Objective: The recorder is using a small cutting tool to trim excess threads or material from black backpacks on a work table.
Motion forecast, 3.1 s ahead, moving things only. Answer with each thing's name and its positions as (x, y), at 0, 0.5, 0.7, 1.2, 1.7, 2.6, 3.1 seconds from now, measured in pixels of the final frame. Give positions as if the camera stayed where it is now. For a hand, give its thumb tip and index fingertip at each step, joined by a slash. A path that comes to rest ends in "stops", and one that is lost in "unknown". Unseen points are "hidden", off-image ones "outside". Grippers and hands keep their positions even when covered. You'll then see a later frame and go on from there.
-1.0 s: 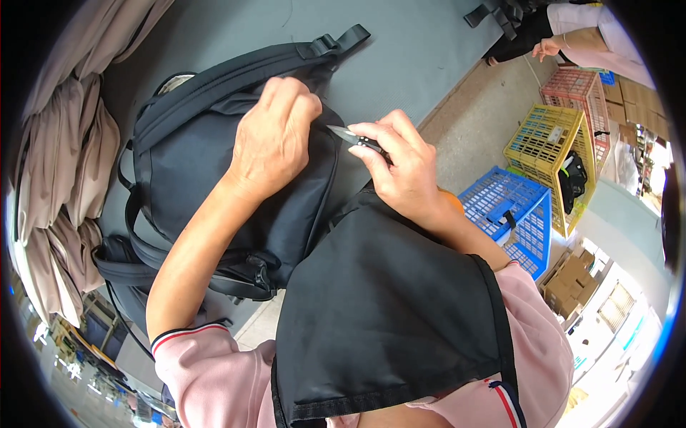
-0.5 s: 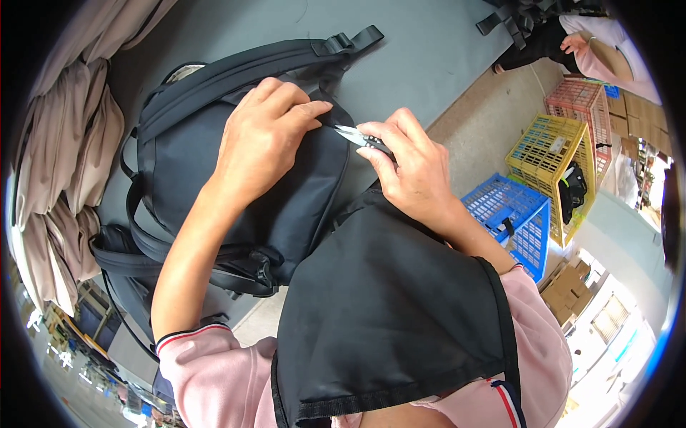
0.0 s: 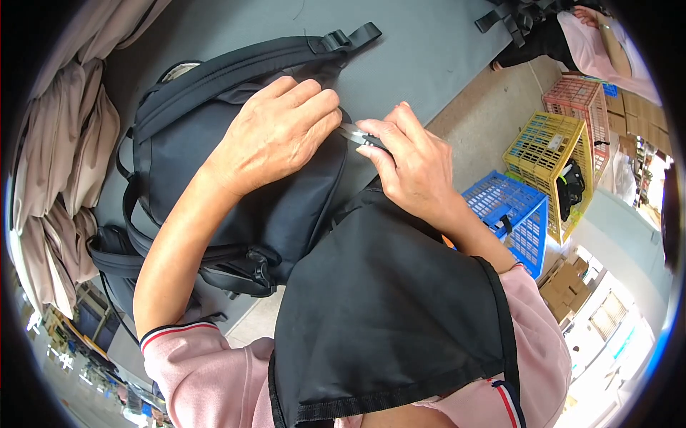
small black thread snips: (366, 138) (382, 132) (370, 133) (365, 131) (387, 114) (339, 70) (381, 76)
black backpack with padded straps: (232, 163) (233, 166) (233, 166) (231, 171) (227, 169) (223, 166) (298, 150)
left hand: (319, 127)/(325, 119) (269, 77)/(271, 72) (305, 122)/(299, 96) (328, 156)/(308, 78) (332, 172)/(307, 106) (270, 115)/(233, 102) (280, 18)/outside
right hand: (368, 148)/(370, 129) (382, 144)/(380, 124) (375, 144)/(371, 124) (377, 142)/(370, 124) (380, 121)/(382, 104) (309, 93)/(303, 89) (350, 87)/(353, 15)

